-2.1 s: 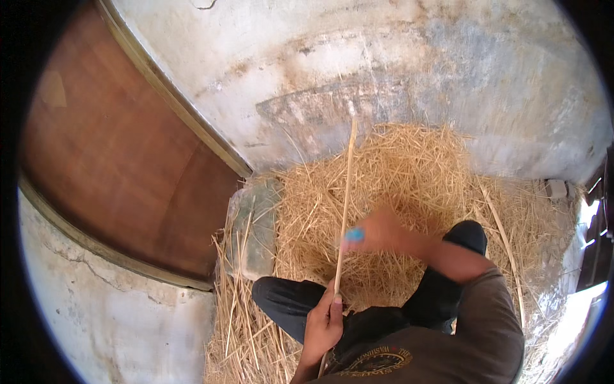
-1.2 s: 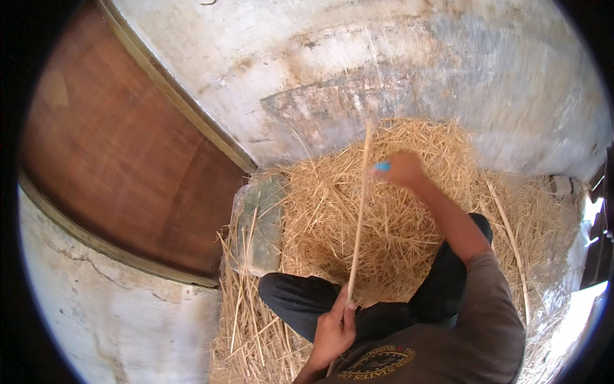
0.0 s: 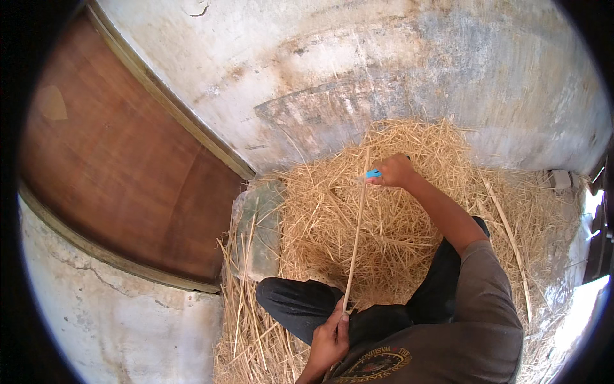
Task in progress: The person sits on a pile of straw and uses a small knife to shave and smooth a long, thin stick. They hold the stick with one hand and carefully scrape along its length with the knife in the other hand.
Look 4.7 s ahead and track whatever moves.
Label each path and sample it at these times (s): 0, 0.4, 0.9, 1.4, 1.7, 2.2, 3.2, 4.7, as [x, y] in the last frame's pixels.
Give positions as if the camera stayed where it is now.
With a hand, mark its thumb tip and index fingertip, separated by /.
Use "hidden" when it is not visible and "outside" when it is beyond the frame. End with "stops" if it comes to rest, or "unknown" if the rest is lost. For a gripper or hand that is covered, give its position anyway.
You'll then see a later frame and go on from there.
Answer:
long thin bamboo stick: [353, 264] [341, 278] [333, 235] [341, 240] [344, 244] [339, 245] [345, 248] [338, 234]
blue utility knife: [373, 175] [460, 150] [360, 223] [355, 235] [360, 195] [351, 218] [359, 205] [359, 240]
left hand: [346, 318]/[342, 300] [334, 334]/[329, 318] [326, 290]/[334, 272] [340, 288]/[341, 269] [342, 294]/[342, 276] [338, 294]/[338, 276] [339, 295]/[342, 277] [328, 292]/[341, 274]
right hand: [368, 184]/[384, 171] [451, 134]/[458, 150] [354, 235]/[374, 221] [348, 246]/[367, 225] [348, 204]/[370, 203] [346, 219]/[367, 210] [350, 212]/[377, 205] [353, 251]/[373, 236]

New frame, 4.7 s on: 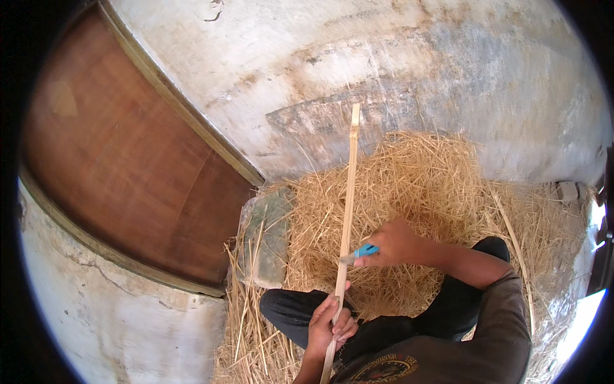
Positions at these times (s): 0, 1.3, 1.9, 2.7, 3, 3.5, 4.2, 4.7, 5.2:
long thin bamboo stick: [345, 245] [366, 258] [375, 269] [366, 255] [372, 263] [359, 262] [369, 245] [346, 250] [344, 256]
blue utility knife: [366, 252] [396, 163] [418, 168] [393, 163] [400, 174] [447, 148] [394, 154] [372, 219] [360, 242]
left hand: [333, 301]/[347, 284] [347, 317]/[363, 305] [353, 326]/[368, 318] [344, 322]/[362, 311] [353, 321]/[367, 310] [341, 325]/[354, 319] [345, 320]/[364, 312] [333, 308]/[350, 300] [340, 306]/[350, 298]
right hand: [359, 262]/[379, 247] [389, 171]/[413, 164] [418, 173]/[431, 170] [383, 172]/[406, 169] [391, 183]/[409, 174] [437, 144]/[449, 156] [395, 142]/[402, 172] [365, 230]/[386, 220] [352, 265]/[375, 244]

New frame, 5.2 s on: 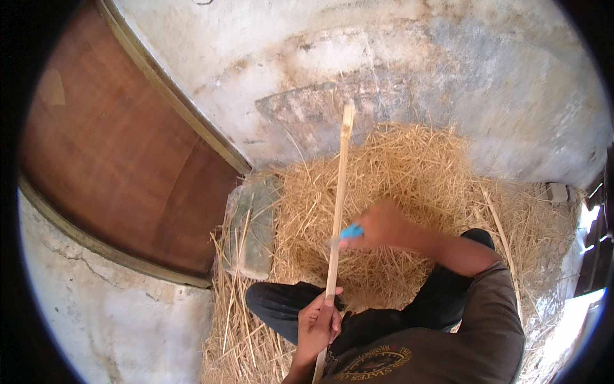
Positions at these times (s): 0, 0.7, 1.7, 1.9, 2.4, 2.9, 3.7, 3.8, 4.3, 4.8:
long thin bamboo stick: [335, 247] [349, 251] [338, 247] [341, 245] [376, 253] [336, 240] [330, 252] [343, 254] [349, 259] [362, 258]
blue utility knife: [351, 232] [375, 167] [354, 227] [368, 183] [413, 128] [359, 225] [345, 234] [367, 174] [373, 188] [395, 155]
left hand: [330, 299]/[341, 290] [338, 311]/[349, 302] [335, 300]/[338, 284] [338, 300]/[341, 285] [358, 321]/[364, 306] [327, 298]/[336, 283] [330, 304]/[327, 288] [339, 310]/[337, 292] [341, 315]/[338, 296] [346, 323]/[346, 304]
right hand: [343, 257]/[366, 235] [362, 173]/[386, 176] [344, 242]/[369, 221] [354, 194]/[378, 189] [402, 124]/[413, 135] [352, 234]/[368, 225] [338, 247]/[359, 229] [344, 207]/[369, 205] [358, 197]/[382, 200] [383, 162]/[407, 157]

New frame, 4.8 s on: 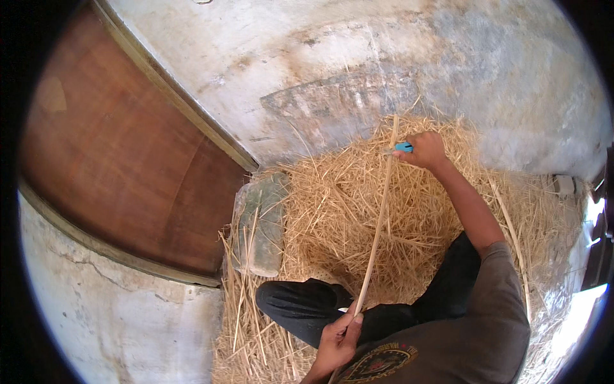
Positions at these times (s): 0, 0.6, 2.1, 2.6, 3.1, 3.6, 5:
long thin bamboo stick: [374, 252] [349, 257] [357, 253] [348, 255] [342, 246] [367, 251] [337, 245]
blue utility knife: [403, 148] [367, 218] [378, 178] [360, 245] [361, 223] [394, 143] [355, 232]
left hand: [360, 318]/[359, 300] [342, 308]/[347, 291] [346, 318]/[353, 302] [348, 316]/[344, 296] [342, 311]/[340, 292] [356, 321]/[355, 299] [330, 285]/[346, 280]
right hand: [391, 154]/[415, 150] [357, 228]/[382, 222] [367, 187]/[389, 185] [354, 264]/[371, 240] [351, 235]/[370, 219] [383, 152]/[406, 152] [350, 249]/[370, 223]

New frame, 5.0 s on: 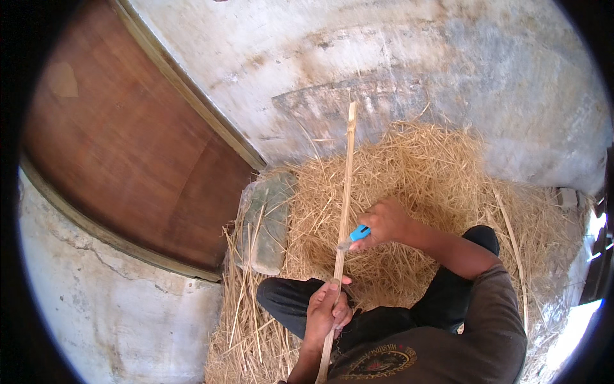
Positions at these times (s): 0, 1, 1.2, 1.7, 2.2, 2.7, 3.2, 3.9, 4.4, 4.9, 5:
long thin bamboo stick: [342, 245] [359, 248] [348, 242] [358, 236] [348, 237] [349, 241] [345, 250] [362, 250] [355, 245] [344, 240] [351, 239]
blue utility knife: [360, 233] [389, 166] [365, 245] [383, 178] [368, 203] [371, 201] [362, 228] [389, 164] [378, 193] [362, 230] [377, 184]
left hand: [333, 283]/[348, 280] [346, 300]/[359, 294] [339, 293]/[352, 284] [345, 298]/[357, 292] [347, 297]/[357, 288] [344, 299]/[350, 289] [343, 298]/[348, 287] [353, 311]/[360, 299] [340, 298]/[356, 291] [330, 293]/[349, 290] [335, 292]/[353, 290]
right hand: [354, 250]/[375, 225] [380, 163]/[396, 185] [357, 254]/[379, 240] [371, 183]/[387, 185] [363, 201]/[386, 197] [360, 208]/[383, 209] [355, 240]/[374, 225] [379, 164]/[398, 172] [370, 191]/[391, 205] [354, 242]/[377, 229] [352, 243]/[376, 230]

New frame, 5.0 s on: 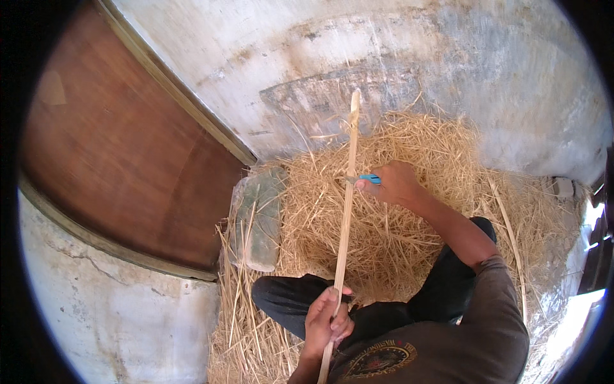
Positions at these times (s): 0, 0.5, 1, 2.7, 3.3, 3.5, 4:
long thin bamboo stick: [344, 238] [338, 237] [365, 247] [343, 229] [355, 233] [357, 235] [361, 240]
blue utility knife: [369, 180] [353, 213] [397, 142] [372, 206] [378, 185] [384, 164] [390, 144]
left hand: [330, 294]/[348, 291] [329, 286]/[344, 279] [346, 310]/[361, 305] [338, 299]/[348, 291] [349, 297]/[356, 291] [348, 305]/[355, 299] [353, 310]/[357, 303]
right hand: [346, 242]/[371, 227] [346, 228]/[365, 205] [387, 148]/[409, 151] [361, 216]/[381, 207] [364, 210]/[384, 198] [354, 232]/[373, 215] [381, 149]/[408, 154]

